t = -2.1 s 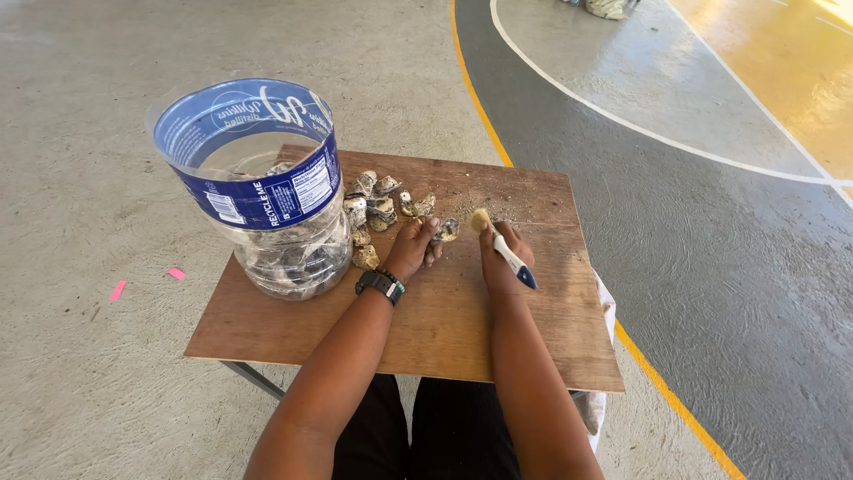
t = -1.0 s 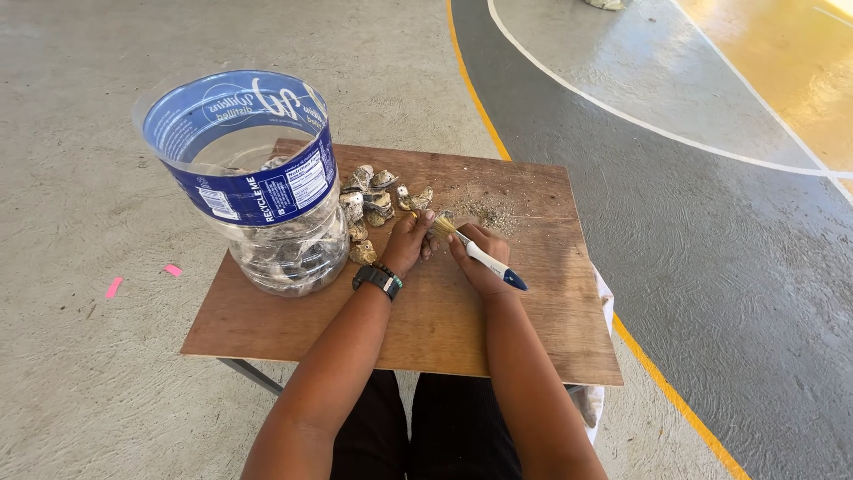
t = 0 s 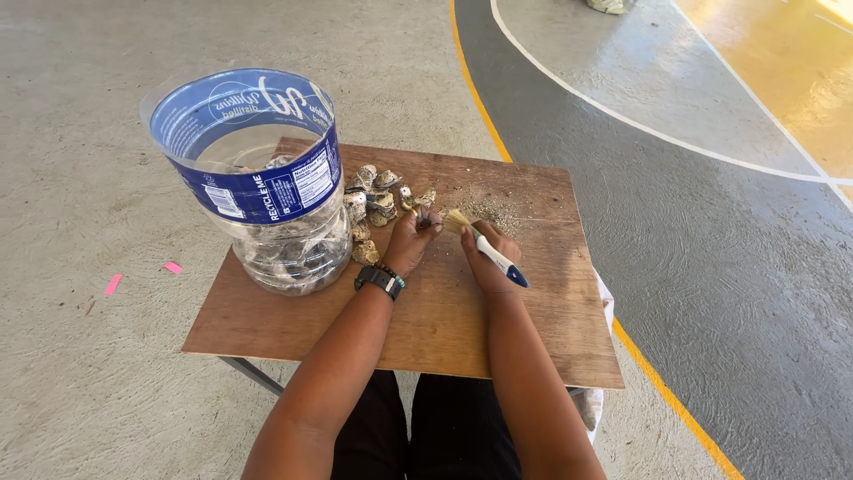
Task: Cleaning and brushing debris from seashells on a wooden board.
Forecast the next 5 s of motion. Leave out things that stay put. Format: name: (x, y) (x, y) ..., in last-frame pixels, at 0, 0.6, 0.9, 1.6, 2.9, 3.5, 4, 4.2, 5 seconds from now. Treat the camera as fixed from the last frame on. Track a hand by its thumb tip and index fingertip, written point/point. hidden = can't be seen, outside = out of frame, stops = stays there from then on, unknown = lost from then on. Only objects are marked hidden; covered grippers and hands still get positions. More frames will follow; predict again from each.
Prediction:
right hand: (464, 227)/(470, 231) (486, 220)/(491, 226) (467, 228)/(471, 235) (475, 227)/(476, 231) (484, 222)/(488, 230) (475, 224)/(475, 234) (466, 229)/(467, 235) (482, 220)/(483, 228) (475, 224)/(482, 222)

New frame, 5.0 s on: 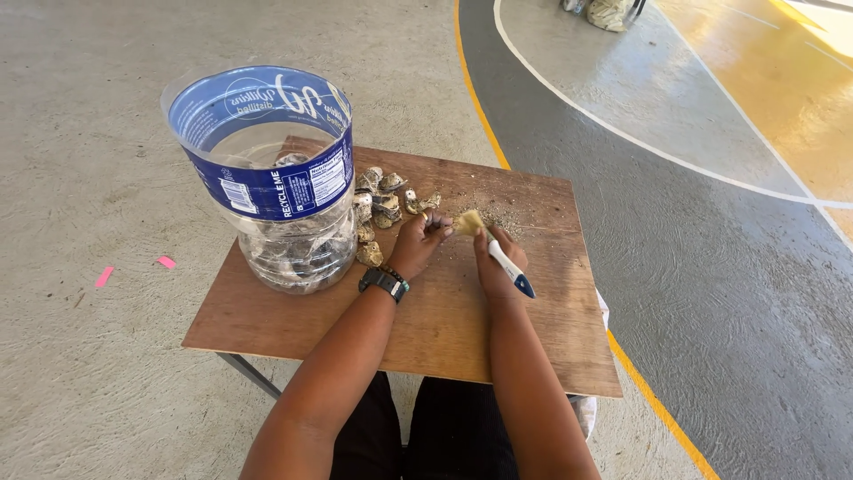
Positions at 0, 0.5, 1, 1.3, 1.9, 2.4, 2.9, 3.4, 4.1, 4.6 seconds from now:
left hand: (450, 229)/(450, 226) (440, 218)/(444, 236) (441, 213)/(442, 235) (442, 222)/(445, 209) (452, 236)/(450, 201) (446, 234)/(450, 203) (450, 233)/(450, 204) stops
right hand: (480, 229)/(487, 227) (471, 233)/(472, 231) (475, 230)/(478, 237) (488, 228)/(491, 225) (460, 236)/(463, 240) (461, 238)/(465, 237) (464, 235)/(465, 234) (464, 236)/(466, 231) (486, 227)/(491, 226) (478, 227)/(470, 231)

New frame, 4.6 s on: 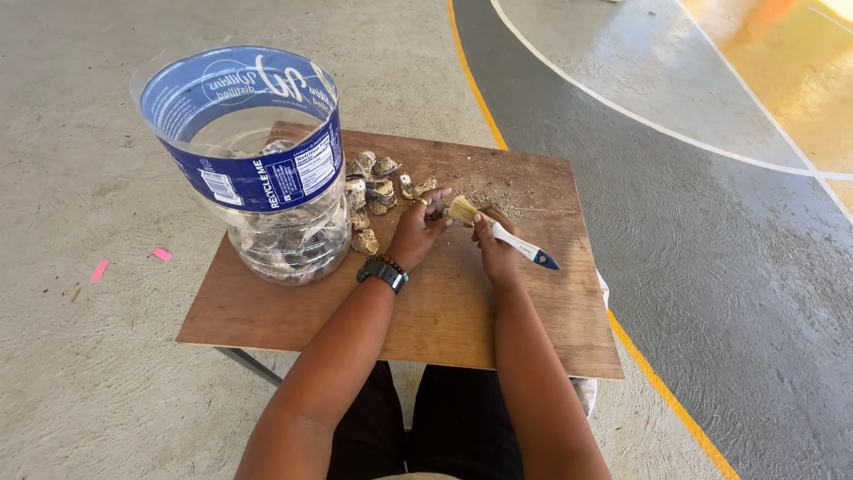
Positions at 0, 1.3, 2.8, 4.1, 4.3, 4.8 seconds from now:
paintbrush with white and blue handle: (503, 233) (661, 372) (583, 223) (492, 205) (473, 208) (481, 202)
small gray-white oyster shell: (449, 215) (624, 348) hidden hidden hidden hidden
left hand: (452, 222)/(449, 190) (422, 197)/(424, 179) (420, 179)/(435, 176) (417, 191)/(412, 182) (419, 191)/(426, 187) (420, 189)/(430, 202)
right hand: (476, 213)/(469, 217) (649, 344)/(638, 344) (561, 194)/(555, 180) (465, 189)/(466, 194) (443, 199)/(446, 195) (455, 191)/(461, 192)

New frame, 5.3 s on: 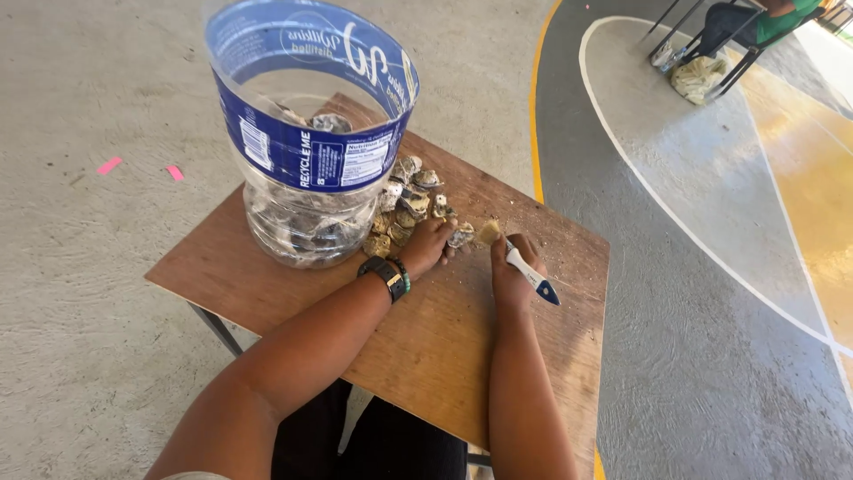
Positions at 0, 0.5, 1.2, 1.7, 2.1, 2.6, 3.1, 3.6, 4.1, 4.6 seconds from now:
paintbrush with white and blue handle: (518, 261) (505, 267) (514, 260) (529, 265) (526, 263) (532, 264) (526, 267) (500, 268) stops
left hand: (454, 220)/(462, 233) (454, 224)/(453, 246) (456, 222)/(460, 237) (457, 225)/(468, 225) (461, 229)/(470, 230) (466, 234)/(469, 223) (462, 237)/(468, 219) (453, 243)/(461, 214) (456, 245)/(459, 224) (458, 245)/(458, 232)
right hand: (501, 237)/(503, 245) (480, 245)/(484, 248) (492, 237)/(492, 246) (510, 237)/(506, 249) (509, 235)/(506, 243) (515, 234)/(508, 239) (507, 237)/(498, 242) (473, 247)/(477, 247) stops

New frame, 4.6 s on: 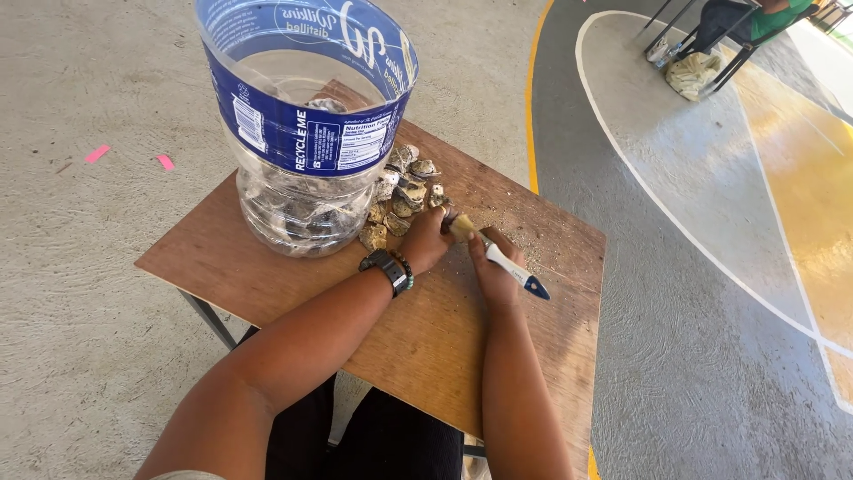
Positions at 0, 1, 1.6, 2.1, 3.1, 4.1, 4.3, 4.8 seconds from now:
paintbrush with white and blue handle: (500, 257) (520, 252) (529, 262) (518, 265) (512, 257) (528, 256) (515, 261) (509, 260)
right hand: (471, 234)/(473, 238) (501, 228)/(500, 239) (510, 230)/(500, 239) (492, 237)/(486, 242) (486, 231)/(488, 240) (511, 230)/(510, 237) (490, 234)/(487, 239) (482, 234)/(484, 240)

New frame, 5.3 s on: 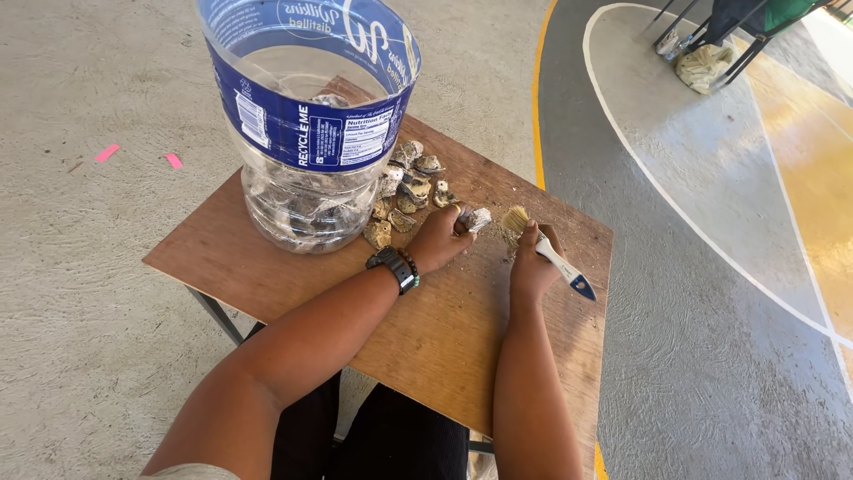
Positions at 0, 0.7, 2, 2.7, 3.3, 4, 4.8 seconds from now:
paintbrush with white and blue handle: (549, 252) (512, 256) (513, 256) (528, 252) (520, 250) (538, 254) (534, 253)
left hand: (473, 234)/(473, 221) (471, 229)/(473, 216) (466, 223)/(465, 214) (467, 224)/(471, 202) (466, 220)/(474, 206) (462, 215)/(481, 208) (462, 213)/(481, 217)
right hand: (532, 222)/(523, 235) (487, 228)/(489, 240) (490, 226)/(488, 234) (508, 223)/(509, 230) (501, 222)/(503, 234) (520, 223)/(512, 233) (515, 223)/(512, 232)

